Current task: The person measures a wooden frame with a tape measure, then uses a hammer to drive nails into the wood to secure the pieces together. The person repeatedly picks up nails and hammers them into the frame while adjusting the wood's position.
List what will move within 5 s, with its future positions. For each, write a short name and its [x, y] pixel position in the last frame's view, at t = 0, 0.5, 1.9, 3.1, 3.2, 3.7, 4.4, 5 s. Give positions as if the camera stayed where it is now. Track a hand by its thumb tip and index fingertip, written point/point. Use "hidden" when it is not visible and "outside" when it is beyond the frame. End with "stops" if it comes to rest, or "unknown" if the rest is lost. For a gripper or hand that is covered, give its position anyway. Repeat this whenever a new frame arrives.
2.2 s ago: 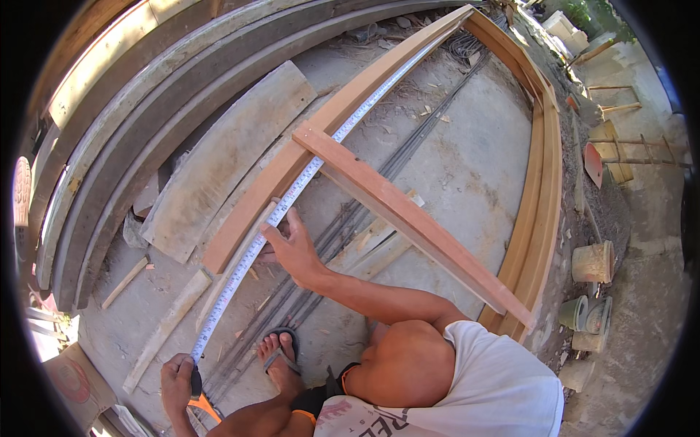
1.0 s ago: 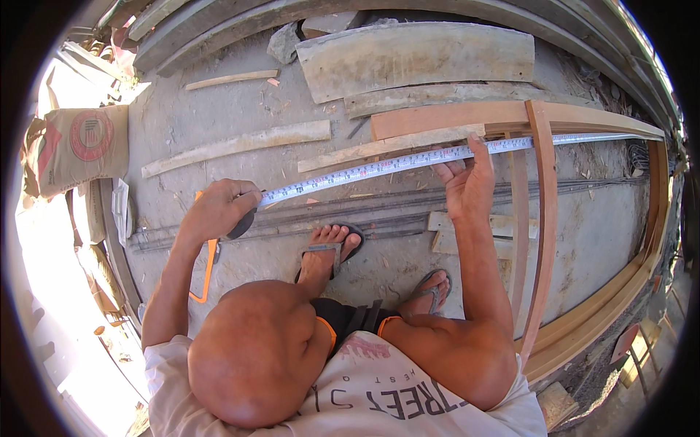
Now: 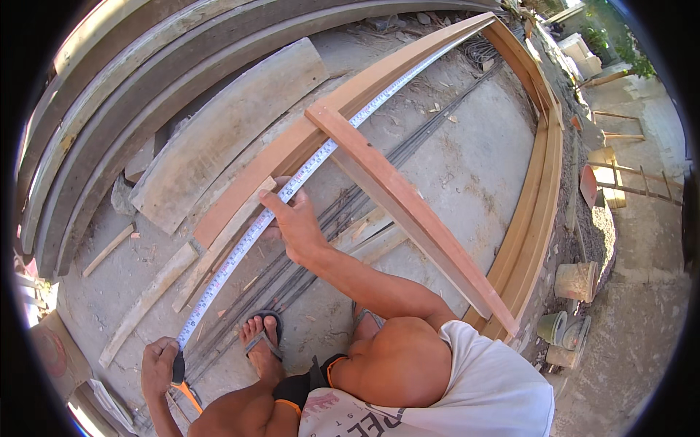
black and yellow tape measure: [177, 368] [174, 361] [180, 363] [180, 348] [181, 352] [176, 348] [176, 357] [174, 357]
short pale wooden strip: [222, 241] [225, 239] [226, 238] [242, 230] [240, 230] [242, 224] [237, 235] [236, 235]
left hand: [173, 344]/[180, 354] [172, 339]/[177, 350] [174, 343]/[179, 348] [176, 327]/[179, 327] [177, 329]/[181, 330] [173, 325]/[176, 325] [172, 336]/[174, 339] [169, 335]/[172, 337]
right hand: [263, 193]/[273, 183] [268, 195]/[276, 184] [275, 192]/[279, 182] [284, 190]/[288, 177] [287, 187]/[291, 175] [289, 182]/[292, 171] [283, 188]/[288, 176] [280, 189]/[287, 173]

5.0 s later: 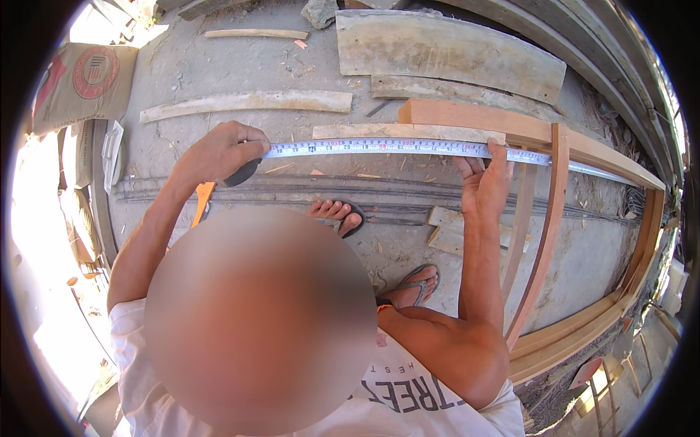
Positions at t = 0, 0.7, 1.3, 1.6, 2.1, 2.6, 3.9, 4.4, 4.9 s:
black and yellow tape measure: [242, 172] [244, 168] [233, 173] [228, 171] [232, 168] [250, 179] [334, 186] [292, 190] [285, 196]
left hand: [263, 149]/[258, 153] [268, 147]/[264, 151] [257, 148]/[250, 154] [251, 149]/[245, 162] [252, 149]/[248, 160] [279, 160]/[279, 162] [358, 180]/[352, 177] [314, 179]/[311, 178] [303, 187]/[303, 187]
right hand: [490, 141]/[495, 134] [494, 143]/[500, 135] [486, 140]/[489, 134] [481, 135]/[482, 131] [476, 135]/[477, 133] [477, 137]/[480, 132] [482, 142]/[490, 157] [489, 143]/[489, 150] [489, 144]/[498, 149]

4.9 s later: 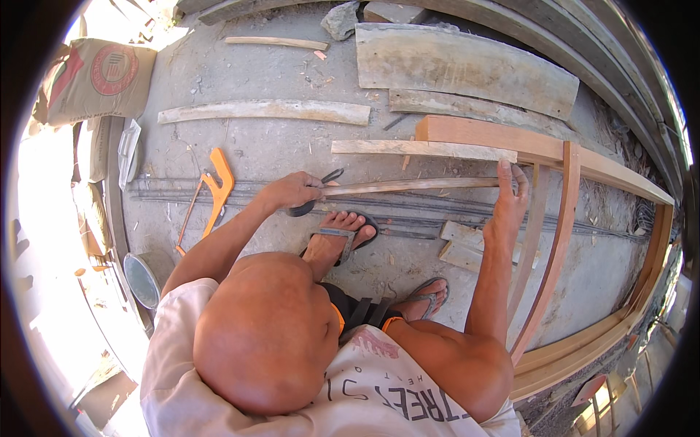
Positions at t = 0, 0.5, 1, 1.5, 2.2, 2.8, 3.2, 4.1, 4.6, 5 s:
black and yellow tape measure: [302, 204] [204, 203] [264, 177] [268, 166] [270, 149] [275, 144] [274, 144] [256, 174] [264, 179] [270, 174]
short pale wooden strip: [427, 149] [427, 150] [431, 151] [436, 151] [442, 151] [445, 154] [446, 154] [436, 157] [440, 157] [442, 155]
left hand: [321, 196]/[320, 196] [228, 179]/[229, 189] [293, 156]/[290, 162] [300, 153]/[299, 158] [303, 147]/[300, 154] [305, 146]/[298, 149] [303, 148]/[300, 155] [286, 156]/[277, 166] [294, 153]/[286, 158] [293, 153]/[291, 156]
right hand: [503, 163]/[512, 166] [503, 164]/[515, 166] [506, 163]/[516, 166] [509, 161]/[517, 164] [514, 164]/[512, 162] [519, 165]/[509, 160] [519, 164]/[510, 159] [511, 165]/[505, 162] [512, 164]/[506, 161] [517, 162]/[508, 158]

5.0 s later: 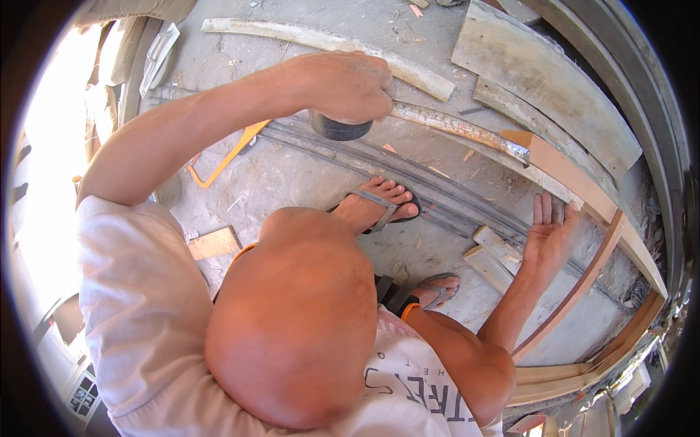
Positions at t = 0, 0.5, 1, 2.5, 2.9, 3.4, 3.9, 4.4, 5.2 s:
black and yellow tape measure: [341, 123] [310, 93] [347, 104] stops
pink-handled ball-peen hammer: hidden hidden hidden hidden [401, 315] [401, 315] [399, 311] [511, 380] [458, 207]
short pale wooden strip: [507, 163] [502, 161] [497, 162] [521, 158] [537, 172] [518, 124] [518, 137] [516, 145] [521, 148]
left hand: [379, 109]/[368, 110] [352, 78]/[334, 69] [399, 86]/[401, 56] [505, 161]/[555, 138] [512, 169]/[555, 143] [518, 133]/[553, 112] [514, 154]/[550, 120] [513, 161]/[541, 135] [515, 165]/[548, 142]
right hand: [574, 204]/[565, 194] [570, 203]/[563, 193] [563, 204]/[557, 200] [563, 202]/[558, 196] [467, 349]/[464, 340] [315, 321]/[316, 321] [381, 301]/[382, 307] [491, 389]/[492, 384] [445, 179]/[431, 154]

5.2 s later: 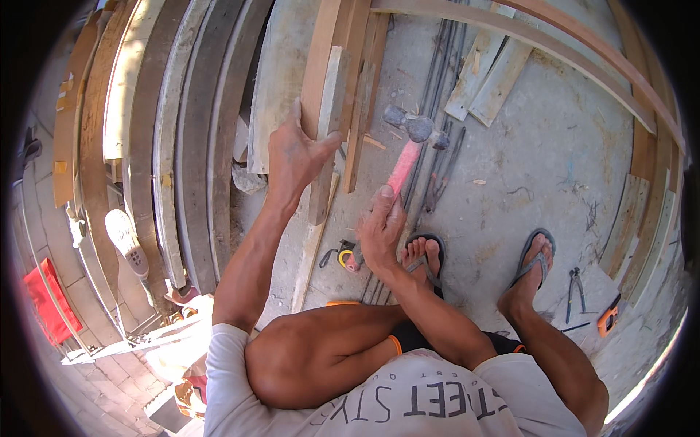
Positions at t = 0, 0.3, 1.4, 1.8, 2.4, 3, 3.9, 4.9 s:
pink-handled ball-peen hammer: [398, 177] [403, 149] [422, 181] [408, 185] [358, 187] [440, 190] [395, 185] [536, 232]
short pale wooden strip: [325, 133] [325, 132] [318, 136] [314, 137] [319, 133] [321, 136] [318, 136] [277, 146]
left hand: [338, 136]/[311, 106] [336, 137]/[306, 106] [342, 71]/[322, 62] [341, 69]/[320, 62] [348, 65]/[324, 61] [343, 70]/[323, 70] [339, 71]/[319, 70] [305, 71]/[292, 68]
right hand: [380, 190]/[365, 202] [386, 163]/[378, 179] [411, 188]/[393, 201] [395, 193]/[381, 209] [392, 189]/[373, 199] [414, 187]/[398, 202] [368, 191]/[366, 200] [539, 241]/[548, 232]

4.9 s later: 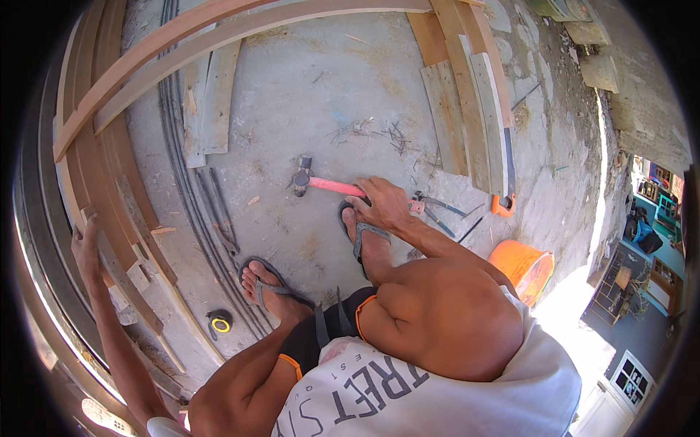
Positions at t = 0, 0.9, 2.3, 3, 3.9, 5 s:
pink-handled ball-peen hammer: [352, 190] [353, 189] [357, 172] [197, 220] [199, 240] [190, 228]
short pale wooden strip: [118, 280] [114, 276] [123, 258] stops
small steel nails: hidden [406, 151] [134, 213] [114, 200] [140, 261] [141, 263]
left hand: [92, 216]/[88, 213] [89, 215]/[87, 212] [122, 208]/[127, 200] [106, 203]/[113, 197] [133, 256]/[92, 251] [127, 256]/[107, 245]
right hand: [355, 200]/[360, 185] [407, 157]/[407, 151] [351, 185]/[365, 178] [186, 227]/[194, 238] [196, 243]/[199, 262] [185, 223]/[175, 239]

